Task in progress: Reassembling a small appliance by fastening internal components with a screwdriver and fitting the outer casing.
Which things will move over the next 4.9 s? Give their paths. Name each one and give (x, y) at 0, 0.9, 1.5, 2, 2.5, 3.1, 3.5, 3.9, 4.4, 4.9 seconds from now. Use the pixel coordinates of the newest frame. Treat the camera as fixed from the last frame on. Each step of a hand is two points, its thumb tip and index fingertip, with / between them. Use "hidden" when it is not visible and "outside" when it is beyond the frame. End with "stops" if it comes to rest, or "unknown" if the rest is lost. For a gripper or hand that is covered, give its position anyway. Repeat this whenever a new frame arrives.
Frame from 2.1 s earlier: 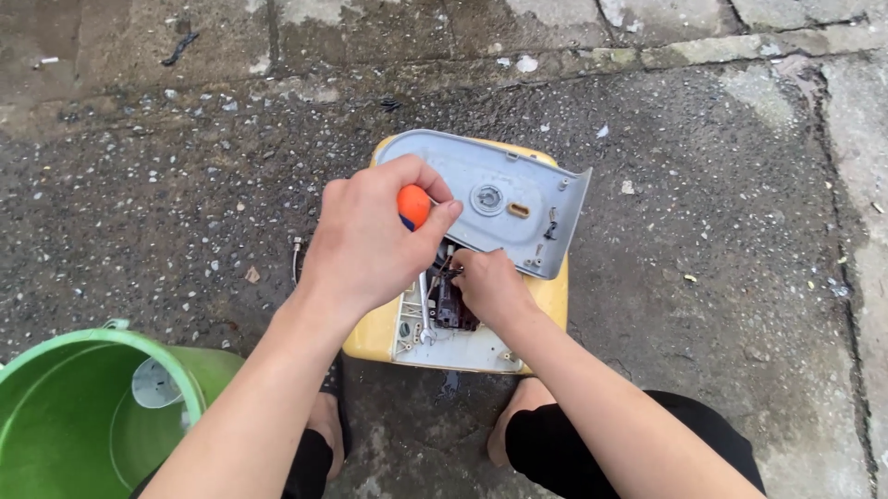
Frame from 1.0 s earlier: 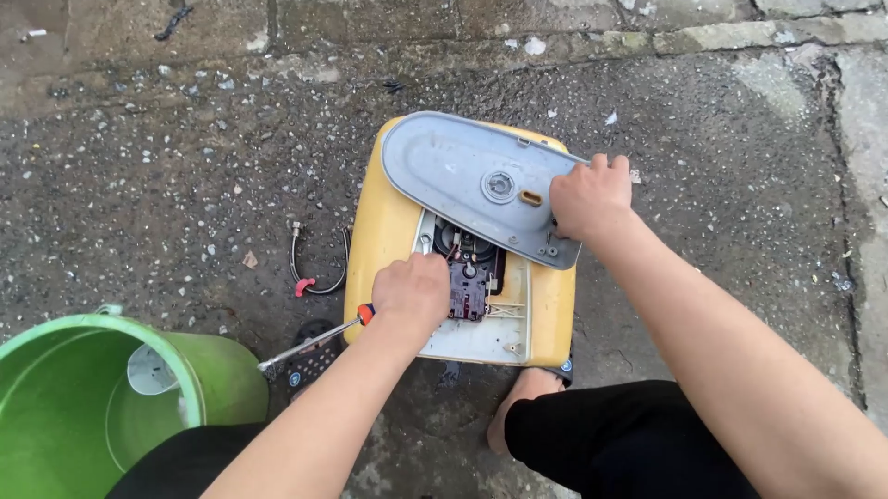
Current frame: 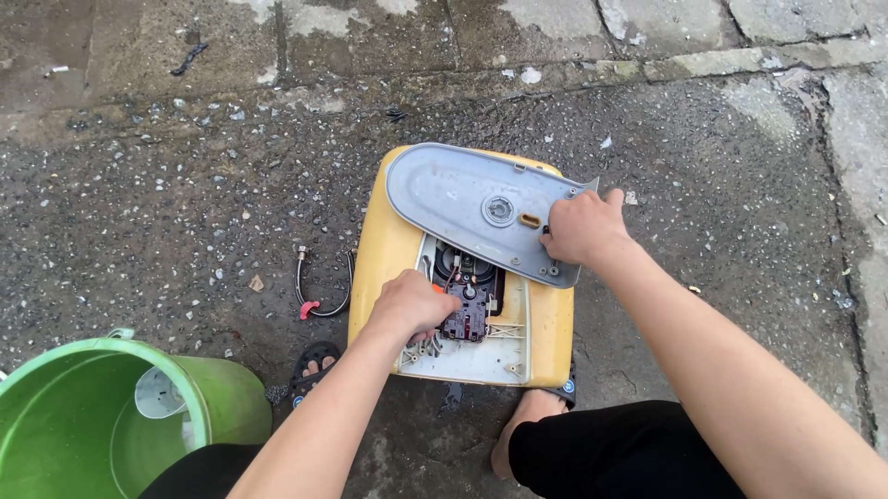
orange-handled screwdriver: (436, 291) (448, 231) (409, 197) (244, 310) (263, 278) (309, 268) (320, 264) (327, 263) (341, 260) (371, 301)
silver combination wrench: (429, 333) (442, 252) (450, 199) stops
small black plastic clamp: (547, 230) (644, 215) (534, 265) (353, 359) (339, 356) (336, 371) hidden hidden hidden hidden
left hand: (448, 305)/(431, 314) (455, 249)/(448, 257) (444, 193)/(439, 192) (294, 267)/(303, 268) (306, 242)/(312, 246) (348, 237)/(352, 243) (362, 232)/(367, 242) (372, 233)/(375, 242) (383, 236)/(388, 241) (413, 274)/(409, 295)
right hand: (552, 238)/(567, 234) (609, 231)/(613, 237) (507, 275)/(512, 242) (395, 359)/(382, 348) (392, 355)/(392, 355) (394, 350)/(385, 348) (404, 342)/(389, 341) (397, 352)/(384, 347) (396, 349)/(388, 344) (408, 347)/(412, 359)

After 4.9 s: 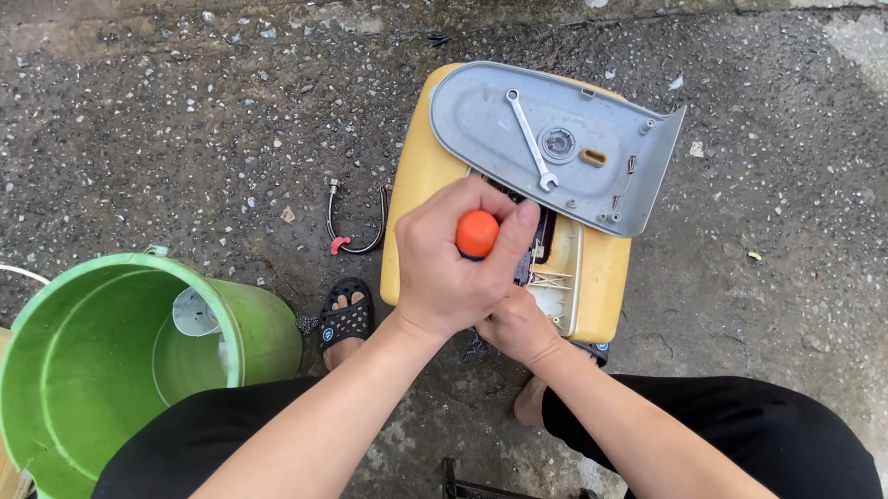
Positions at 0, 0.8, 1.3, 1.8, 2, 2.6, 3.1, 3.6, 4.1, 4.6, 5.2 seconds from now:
orange-handled screwdriver: (476, 234) (471, 248) (453, 246) (454, 247) (448, 250) (442, 242) (437, 236) (430, 248) (444, 256) (456, 285) (460, 271)
left hand: (526, 207)/(515, 231) (515, 214)/(504, 245) (492, 211)/(485, 243) (494, 211)/(487, 243) (488, 216)/(481, 247) (485, 207)/(478, 239) (476, 203)/(473, 232) (471, 211)/(466, 237) (492, 272)/(451, 240) (442, 314)/(466, 281) (480, 296)/(486, 265)
right hand: (472, 296)/(476, 308) (474, 299)/(477, 299) (473, 301)/(477, 293) (472, 301)/(478, 297) (472, 302)/(480, 297) (495, 292)/(495, 293) (489, 298)/(491, 300) (485, 301)/(504, 301) (475, 295)/(484, 289) (472, 297)/(494, 288) (469, 304)/(485, 295)

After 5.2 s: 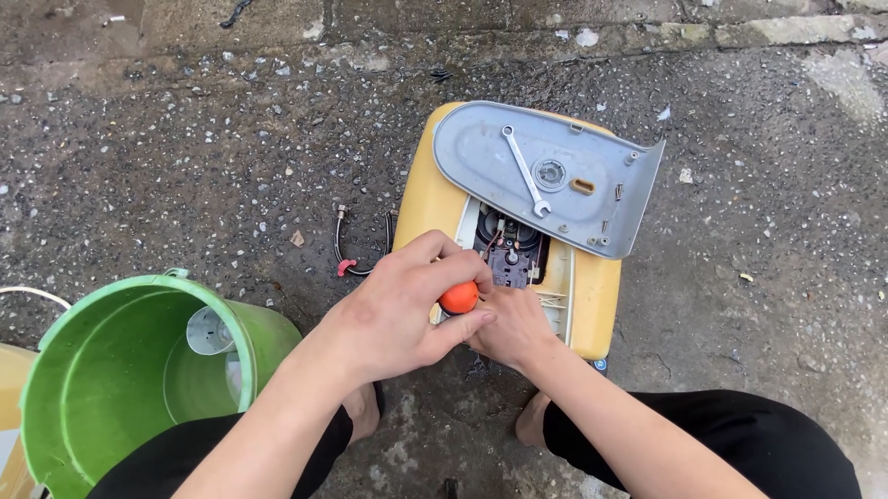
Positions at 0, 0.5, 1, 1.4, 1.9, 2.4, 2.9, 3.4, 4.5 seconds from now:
orange-handled screwdriver: (459, 295) (478, 303) (491, 304) (503, 303) (488, 299) (481, 281) (490, 271) (484, 266) (501, 262)
left hand: (478, 319)/(483, 290) (479, 325)/(514, 279) (498, 321)/(532, 290) (496, 314)/(537, 283) (482, 315)/(523, 285) (482, 295)/(515, 263) (491, 284)/(517, 254) (484, 286)/(516, 242) (495, 288)/(529, 247)
right hand: (470, 324)/(485, 316) (477, 322)/(484, 310) (486, 312)/(492, 301) (504, 307)/(509, 298) (504, 308)/(507, 301) (502, 312)/(505, 304) (501, 314)/(503, 308) (501, 317)/(503, 312) (492, 321)/(493, 317)

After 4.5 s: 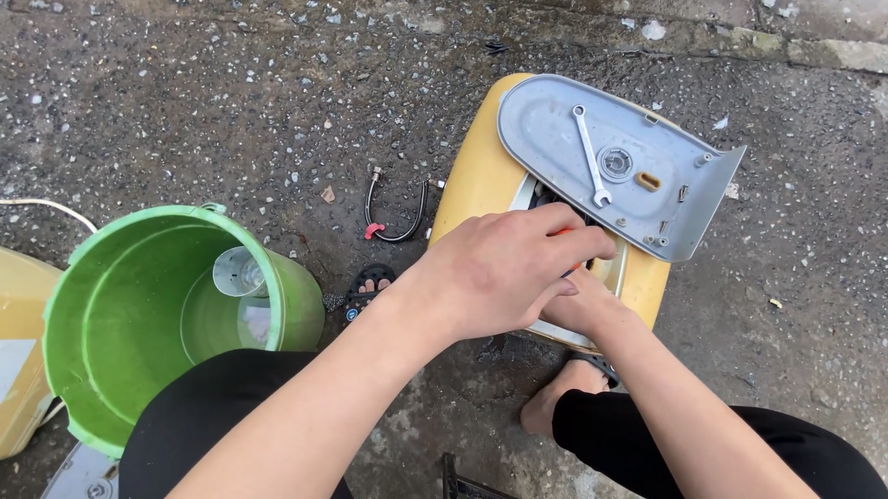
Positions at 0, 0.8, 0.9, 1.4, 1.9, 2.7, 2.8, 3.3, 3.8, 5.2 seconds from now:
orange-handled screwdriver: (566, 263) (534, 272) (524, 261) (498, 230) (500, 224) (505, 231) (508, 232) (511, 232) (514, 231) (529, 257)
left hand: (555, 289)/(601, 252) (545, 286)/(565, 256) (537, 275)/(554, 237) (513, 242)/(526, 205) (512, 238)/(528, 207) (518, 242)/(532, 212) (523, 244)/(535, 213) (524, 244)/(535, 214) (524, 246)/(537, 215) (534, 269)/(555, 244)
right hand: (512, 319)/(513, 314) (518, 302)/(517, 299) (520, 303)/(520, 303) (513, 293)/(510, 284) (505, 292)/(513, 299) (522, 317)/(507, 287) (516, 312)/(509, 287) (511, 311)/(514, 294) stops

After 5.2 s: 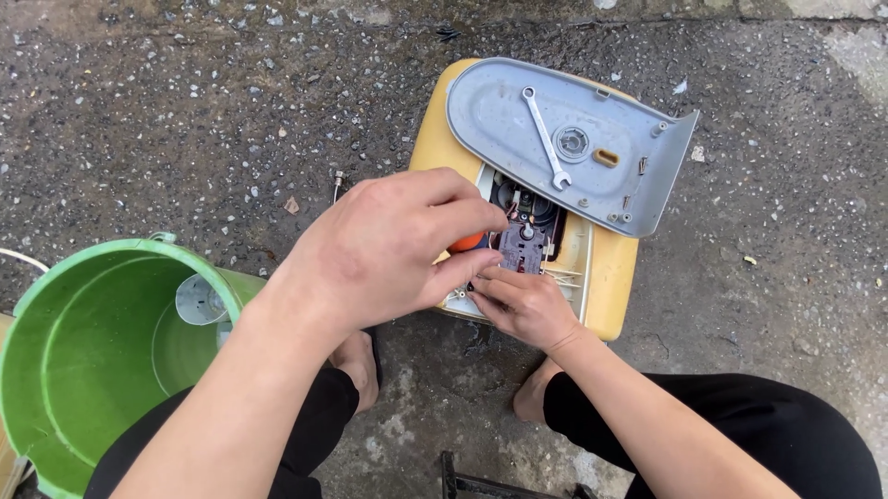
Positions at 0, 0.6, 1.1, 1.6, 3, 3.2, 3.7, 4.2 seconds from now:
orange-handled screwdriver: (468, 241) (479, 250) (474, 221) hidden (512, 252) (509, 237) stops
left hand: (475, 253)/(492, 225) (488, 259)/(500, 232) (494, 261)/(506, 236) (507, 277)/(530, 252) (533, 281)/(552, 236) (502, 256)/(549, 205) (530, 263)/(542, 224) (495, 259)/(541, 216)

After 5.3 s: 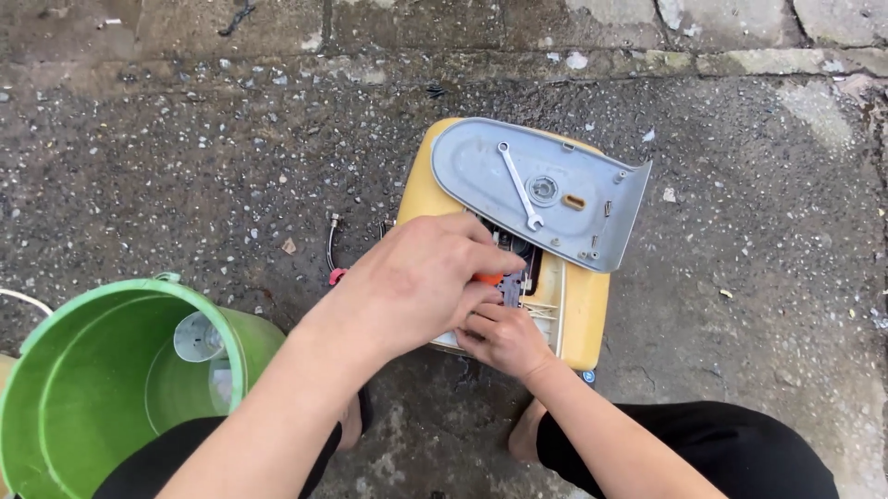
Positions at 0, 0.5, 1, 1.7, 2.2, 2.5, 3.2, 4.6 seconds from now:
left hand: (481, 288)/(508, 268) (463, 303)/(513, 256) (490, 304)/(513, 242) (485, 330)/(527, 268) (487, 299)/(497, 278) (496, 301)/(501, 274) (475, 303)/(492, 267) (498, 276)/(499, 227)
right hand: (462, 329)/(465, 326) (466, 331)/(463, 320) (468, 330)/(468, 317) (472, 336)/(468, 324) (477, 335)/(474, 328) (479, 329)/(478, 326) (487, 334)/(491, 335) (468, 331)/(481, 333)

